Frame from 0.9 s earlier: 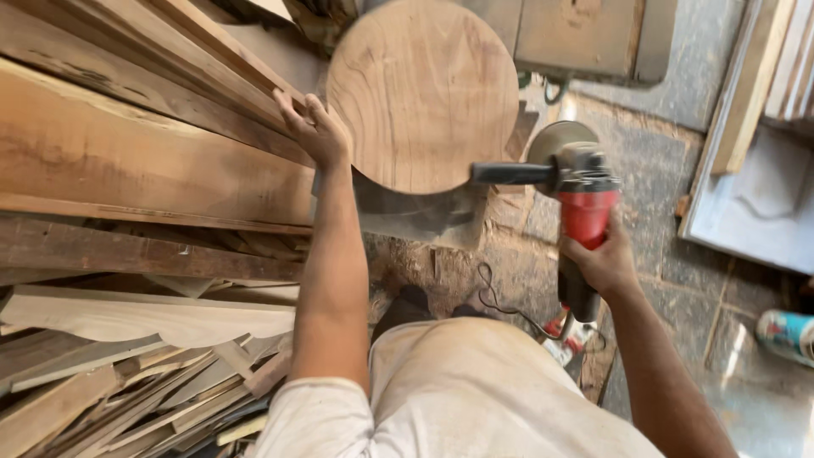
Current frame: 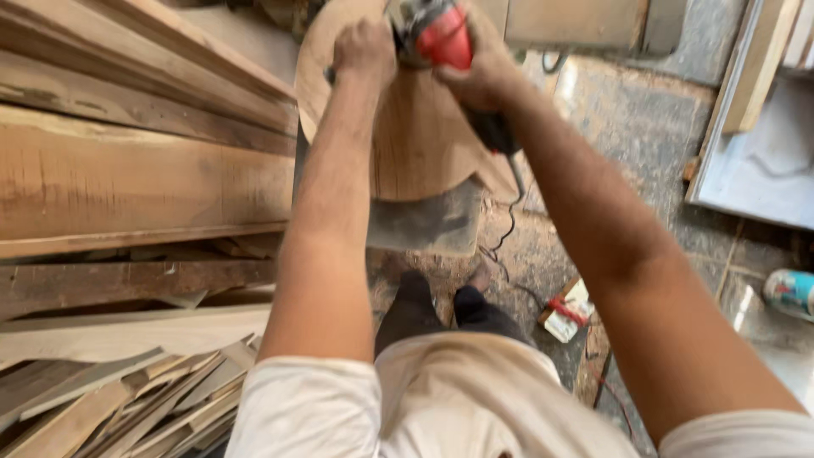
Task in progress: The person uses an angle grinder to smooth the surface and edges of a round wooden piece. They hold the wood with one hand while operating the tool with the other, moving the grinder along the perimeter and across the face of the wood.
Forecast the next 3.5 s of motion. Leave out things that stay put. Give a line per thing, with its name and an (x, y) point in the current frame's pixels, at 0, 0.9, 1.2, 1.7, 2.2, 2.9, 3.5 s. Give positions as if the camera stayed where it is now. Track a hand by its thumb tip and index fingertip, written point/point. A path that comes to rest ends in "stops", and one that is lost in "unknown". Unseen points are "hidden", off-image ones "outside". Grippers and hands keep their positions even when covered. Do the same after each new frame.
red and black angle grinder: (445, 38) (468, 104) (479, 169) (495, 56) (474, 135) (485, 27) (548, 165)
left hand: (383, 37)/(381, 42) (401, 104)/(399, 106) (414, 163)/(409, 167) (429, 61)/(424, 66) (418, 150)/(407, 148) (422, 23)/(411, 28) (485, 154)/(476, 162)
right hand: (434, 75)/outside (463, 137)/(488, 69) (480, 201)/(507, 135) (487, 78)/(500, 58) (477, 165)/(495, 136) (483, 35)/(509, 26) (544, 195)/(561, 171)

